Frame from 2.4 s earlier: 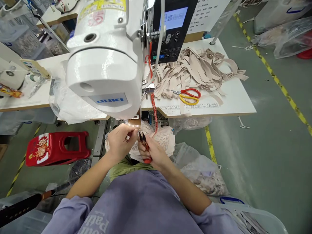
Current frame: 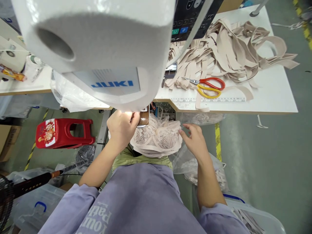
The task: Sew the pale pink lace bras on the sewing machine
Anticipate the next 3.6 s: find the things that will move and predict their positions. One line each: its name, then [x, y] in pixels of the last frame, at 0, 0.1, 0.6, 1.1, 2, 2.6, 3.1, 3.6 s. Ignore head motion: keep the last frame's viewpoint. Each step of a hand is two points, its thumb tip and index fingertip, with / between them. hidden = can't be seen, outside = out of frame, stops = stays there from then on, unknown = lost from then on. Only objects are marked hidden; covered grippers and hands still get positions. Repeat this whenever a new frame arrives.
pale pink lace bra: [156, 136] [156, 136] [156, 136] [156, 136] [156, 140] [136, 143] [136, 133] [137, 132]
left hand: [135, 111]/[127, 125] [136, 110]/[128, 125] [139, 113]/[130, 121] [135, 138]/[138, 133] [156, 158]/[161, 151] [130, 126]/[128, 127] [127, 111]/[127, 111] [125, 110]/[127, 110]
right hand: [180, 130]/[182, 125] [176, 126]/[176, 123] [145, 111]/[139, 110] [168, 110]/[164, 107] [174, 143]/[175, 144] [140, 129]/[144, 135] [142, 117]/[145, 119] [142, 116]/[143, 115]

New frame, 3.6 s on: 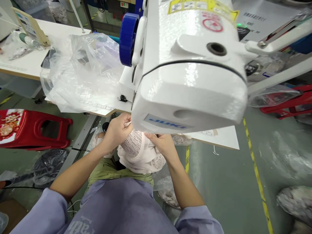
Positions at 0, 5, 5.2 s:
pale pink lace bra: [138, 148] hidden [152, 185]
right hand: [145, 133]/[143, 132] [196, 59]/[199, 59] [200, 60]/[209, 59]

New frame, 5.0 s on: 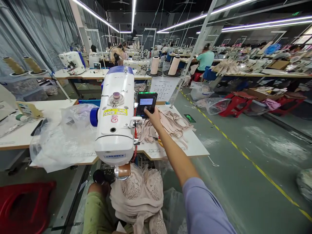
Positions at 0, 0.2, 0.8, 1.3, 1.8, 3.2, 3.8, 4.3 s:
pale pink lace bra: hidden [149, 229] [132, 205] [130, 190] [130, 189] [131, 199] [137, 224] [134, 212]
right hand: [145, 110]/[149, 108] [147, 111]/[153, 108] [131, 179]/[134, 185] [127, 169]/[129, 169] [136, 182]/[128, 172] [138, 203]/[140, 211] [156, 222]/[156, 228] [140, 181]/[142, 181]

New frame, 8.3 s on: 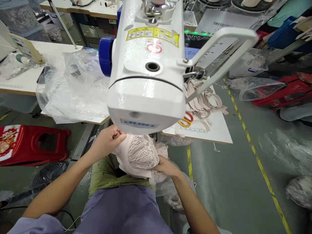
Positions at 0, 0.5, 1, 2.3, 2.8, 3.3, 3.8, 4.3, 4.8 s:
pale pink lace bra: [139, 155] [143, 195] [150, 168] [135, 150] [136, 151] [137, 149] [150, 149] [135, 154] [134, 152]
left hand: [122, 137]/[114, 142] [138, 189]/[136, 183] [142, 170]/[130, 173] [125, 131]/[122, 132] [125, 130]/[128, 125] [123, 131]/[118, 133] [128, 152]/[132, 148] [129, 140]/[124, 144] [123, 130]/[123, 132]
right hand: [150, 170]/[143, 168] [140, 193]/[134, 190] [176, 65]/[181, 62] [139, 137]/[140, 135] [143, 138]/[144, 133] [154, 146]/[148, 143] [170, 143]/[169, 143] [139, 141]/[144, 149] [135, 138]/[142, 142]

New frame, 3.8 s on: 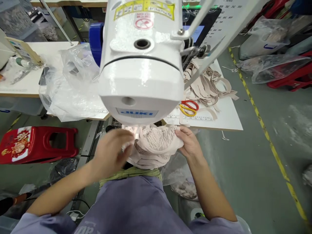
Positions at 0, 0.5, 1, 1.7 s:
pale pink lace bra: [154, 140] [139, 145] [138, 143] [140, 142]
left hand: [131, 144]/[134, 139] [132, 132]/[127, 136] [125, 123]/[125, 125] [130, 153]/[126, 139]
right hand: [173, 133]/[173, 133] [141, 133]/[147, 140] [138, 130]/[145, 133] [153, 135]/[154, 139]

